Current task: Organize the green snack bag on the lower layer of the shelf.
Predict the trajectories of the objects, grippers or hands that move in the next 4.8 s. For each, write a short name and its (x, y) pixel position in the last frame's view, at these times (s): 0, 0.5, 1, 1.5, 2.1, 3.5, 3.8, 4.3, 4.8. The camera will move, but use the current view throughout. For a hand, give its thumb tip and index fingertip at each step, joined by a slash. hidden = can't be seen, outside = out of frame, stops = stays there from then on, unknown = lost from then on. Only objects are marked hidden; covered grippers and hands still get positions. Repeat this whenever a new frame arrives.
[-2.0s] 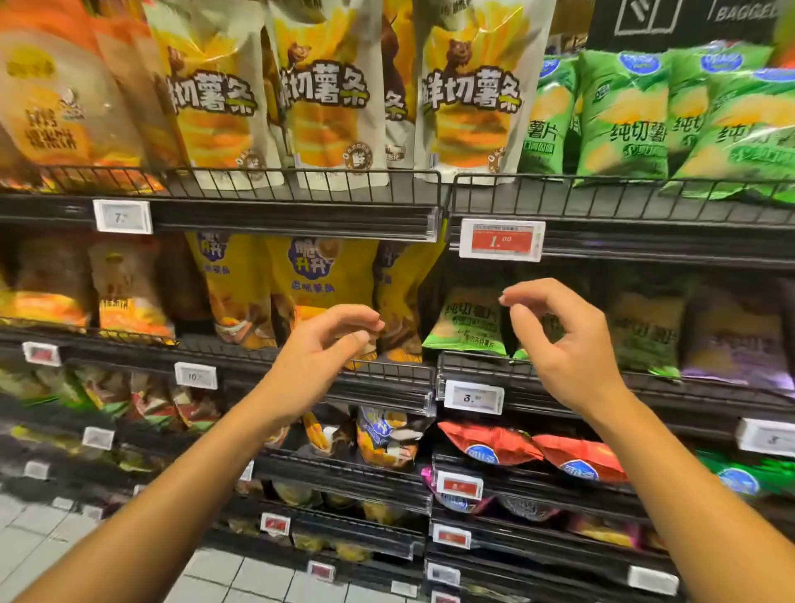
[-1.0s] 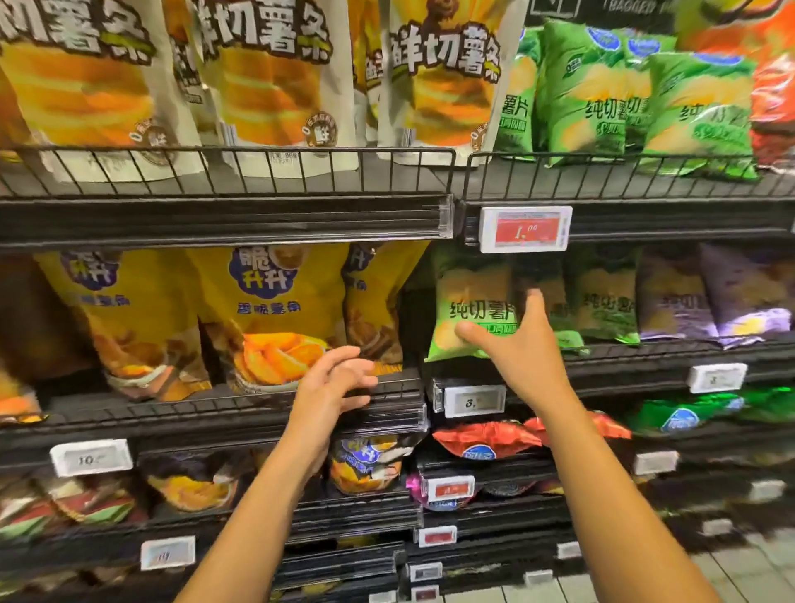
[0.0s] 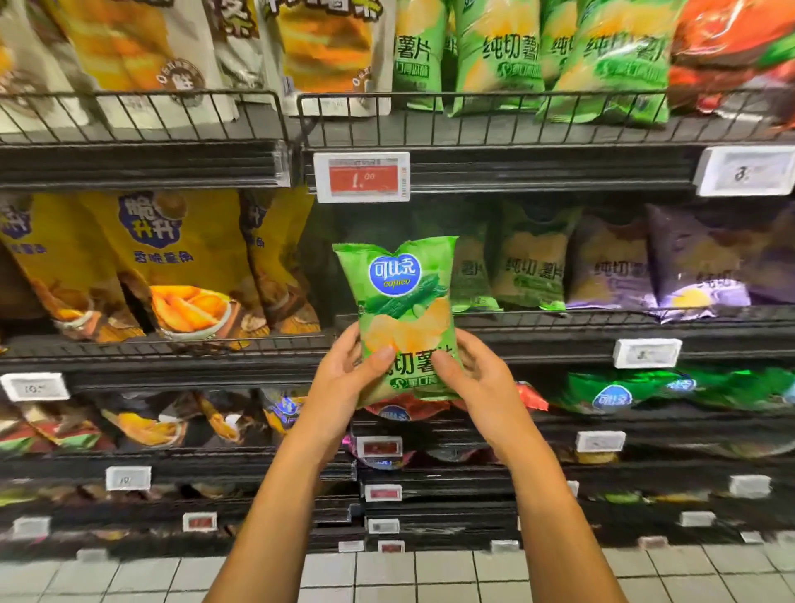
green potato chip bag: (402, 321) (434, 333) (437, 339) (391, 306) (352, 312) (321, 343) (332, 355) (343, 309) (338, 315)
left hand: (392, 352)/(392, 326) (433, 352)/(418, 336) (409, 329)/(342, 287) (343, 321)/(310, 312) (311, 321)/(296, 334) (271, 382)/(260, 303) (269, 392)/(278, 310) (262, 333)/(268, 311) (289, 353)/(271, 314)
right hand: (429, 359)/(428, 334) (469, 356)/(450, 347) (488, 372)/(481, 310) (428, 345)/(439, 310) (396, 326)/(412, 313) (412, 309)/(407, 281) (388, 344)/(377, 334) (388, 343)/(429, 285) (382, 369)/(419, 295)

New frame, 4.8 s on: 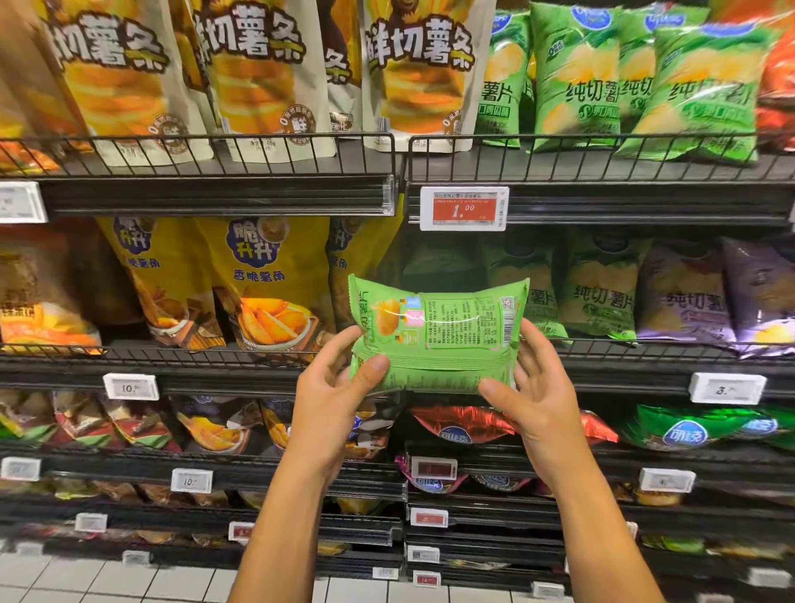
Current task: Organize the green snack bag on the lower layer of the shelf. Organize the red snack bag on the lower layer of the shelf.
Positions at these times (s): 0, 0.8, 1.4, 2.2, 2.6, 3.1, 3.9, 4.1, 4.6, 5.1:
green potato chip bag: (437, 333) (449, 330) (472, 323) (455, 282) (446, 291) (441, 295) stops
red tomato chip bag: (461, 424) (461, 424) (461, 424) (461, 424) (461, 424) (461, 424) (461, 424) (452, 423) (460, 436) (497, 477)
left hand: (393, 366)/(368, 329) (394, 340)/(351, 304) (446, 313)/(465, 331) (436, 275)/(436, 275) (431, 293)/(409, 280) (425, 300)/(405, 288) (399, 441)/(403, 425) (408, 452)/(405, 433) (422, 480)/(403, 444) (471, 529)/(450, 446)
right hand: (478, 386)/(508, 318) (483, 372)/(492, 340) (484, 373)/(493, 323) (493, 289)/(488, 280) (479, 297)/(476, 288) (494, 333)/(481, 315) (464, 452)/(481, 396) (468, 453)/(476, 401) (484, 463)/(483, 411) (521, 513)/(503, 434)

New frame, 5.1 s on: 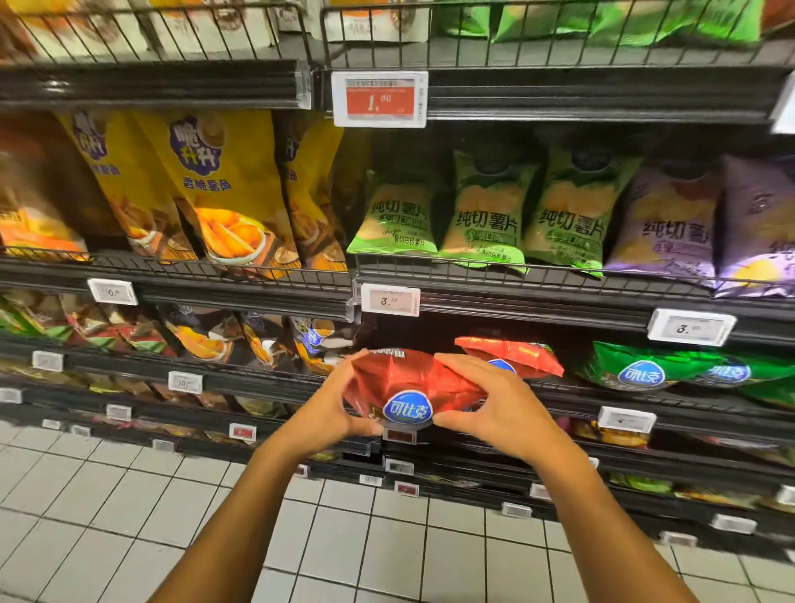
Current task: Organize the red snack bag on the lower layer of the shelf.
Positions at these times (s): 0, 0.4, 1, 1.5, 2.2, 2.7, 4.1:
red tomato chip bag: (411, 388) (431, 383) (383, 374) (320, 361) (282, 356) (252, 374) (315, 376)
left hand: (391, 434)/(385, 362) (417, 407)/(404, 375) (364, 373)/(369, 364) (288, 366)/(304, 346) (189, 394)/(228, 348) (154, 423)/(209, 355) (267, 404)/(299, 360)
right hand: (435, 423)/(431, 352) (468, 347)/(467, 324) (404, 373)/(407, 346) (352, 371)/(362, 347) (365, 382)/(337, 362) (343, 396)/(311, 379) (354, 391)/(344, 363)

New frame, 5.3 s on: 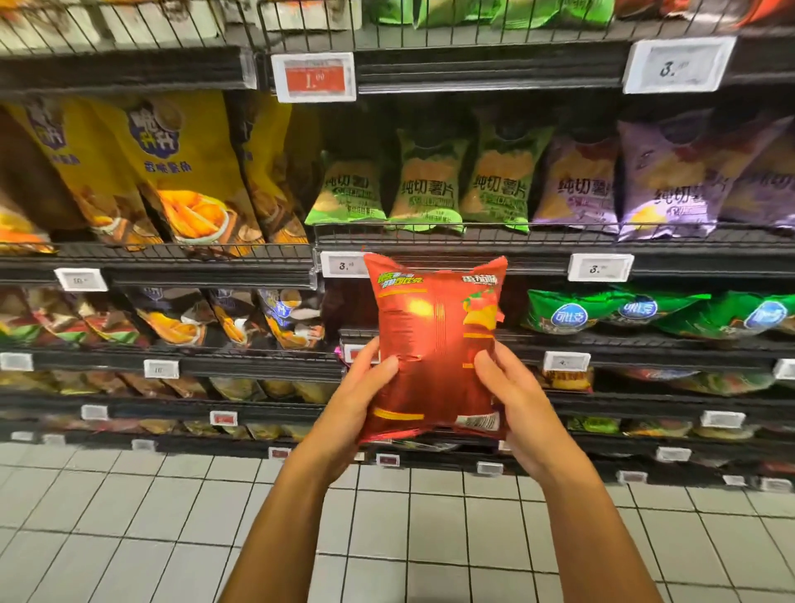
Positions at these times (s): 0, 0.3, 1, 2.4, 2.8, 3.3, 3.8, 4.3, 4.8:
red tomato chip bag: (434, 348) (427, 344) (384, 306) (345, 342) (346, 326) (348, 309) (344, 294) (334, 302) (329, 288)
left hand: (403, 361)/(408, 335) (406, 365)/(395, 329) (356, 366)/(340, 297) (313, 302)/(327, 348) (312, 329)/(331, 320) (314, 343)/(315, 297) (326, 317)/(328, 269) (315, 326)/(329, 291) (303, 321)/(311, 285)
right hand: (469, 359)/(456, 340) (453, 356)/(445, 334) (391, 364)/(404, 306) (369, 302)/(359, 330) (363, 318)/(374, 301) (360, 333)/(370, 289) (389, 286)/(400, 258) (381, 304)/(403, 271) (352, 331)/(379, 281)

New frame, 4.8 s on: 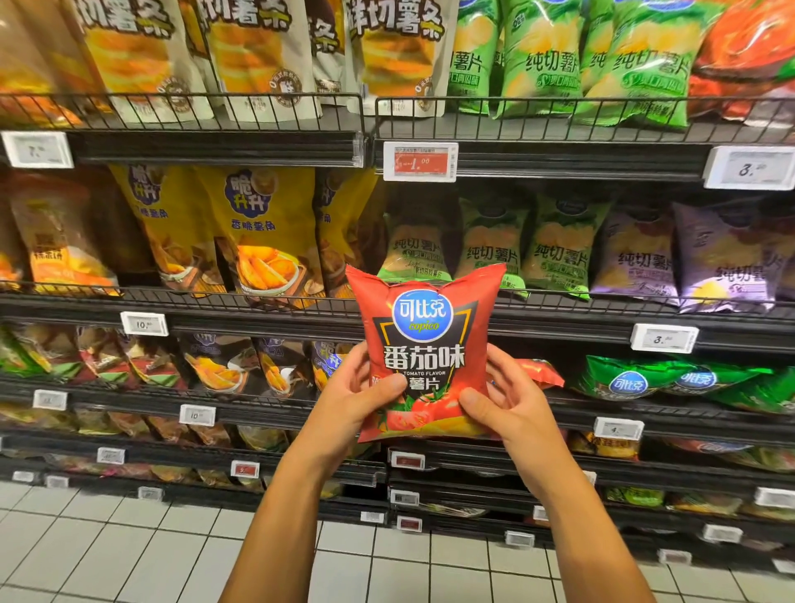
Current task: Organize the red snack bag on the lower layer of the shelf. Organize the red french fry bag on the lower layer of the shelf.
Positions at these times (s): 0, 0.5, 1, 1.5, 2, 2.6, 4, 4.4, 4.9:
red tomato chip bag: (425, 353) (408, 372) (405, 424) (423, 371) (428, 368) (428, 364) hidden hidden hidden
left hand: (407, 387)/(399, 347) (390, 413)/(383, 360) (392, 447)/(388, 401) (406, 404)/(396, 359) (419, 393)/(397, 362) (404, 381)/(384, 366) (16, 444)/(24, 440) (20, 390)/(24, 386) (39, 342)/(40, 338)
right hand: (458, 400)/(469, 347) (439, 397)/(443, 358) (414, 444)/(437, 402) (440, 388)/(455, 354) (450, 375)/(464, 353) (461, 373)/(468, 351) (125, 403)/(126, 391) (97, 370)/(114, 353) (80, 338)/(87, 350)

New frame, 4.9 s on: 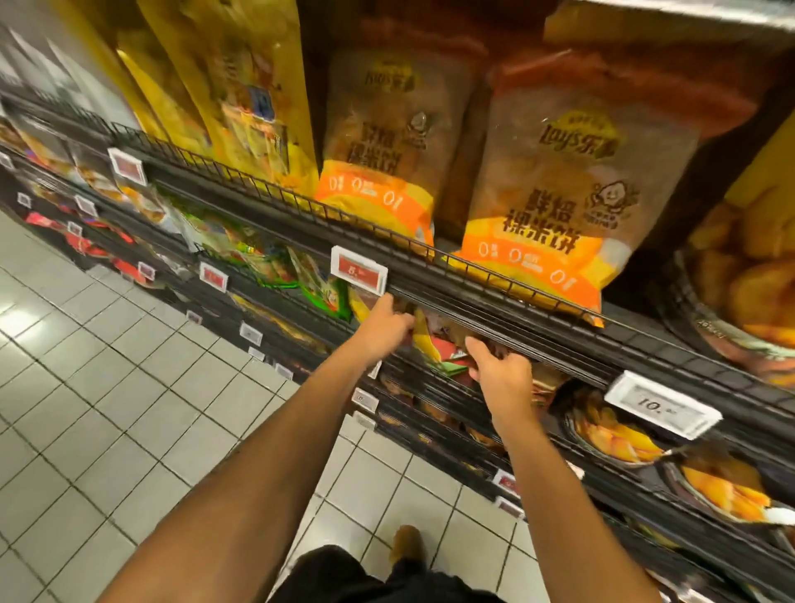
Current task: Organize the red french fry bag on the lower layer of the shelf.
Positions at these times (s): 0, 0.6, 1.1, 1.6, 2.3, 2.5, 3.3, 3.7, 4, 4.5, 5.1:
red french fry bag: (440, 344) (448, 350) (451, 351) (454, 353) (435, 348) (423, 348) (423, 341) (420, 366) (426, 359) (423, 348) (424, 316)
left hand: (410, 322)/(410, 315) (431, 316)/(417, 330) (426, 325)/(419, 311) (440, 316)/(405, 329) (416, 331)/(399, 315) (403, 342)/(388, 316) (383, 334)/(375, 313) (389, 343)/(372, 257) (393, 292)/(359, 234) (403, 264)/(360, 201) (328, 260)/(358, 222)
right hand: (469, 337)/(475, 358) (479, 341)/(474, 360) (484, 341)/(489, 349) (475, 345)/(463, 349) (463, 365)/(448, 350) (451, 371)/(442, 359) (490, 362)/(479, 353) (534, 312)/(545, 295) (519, 317)/(539, 298) (403, 376)/(429, 329) (383, 343)/(420, 308)

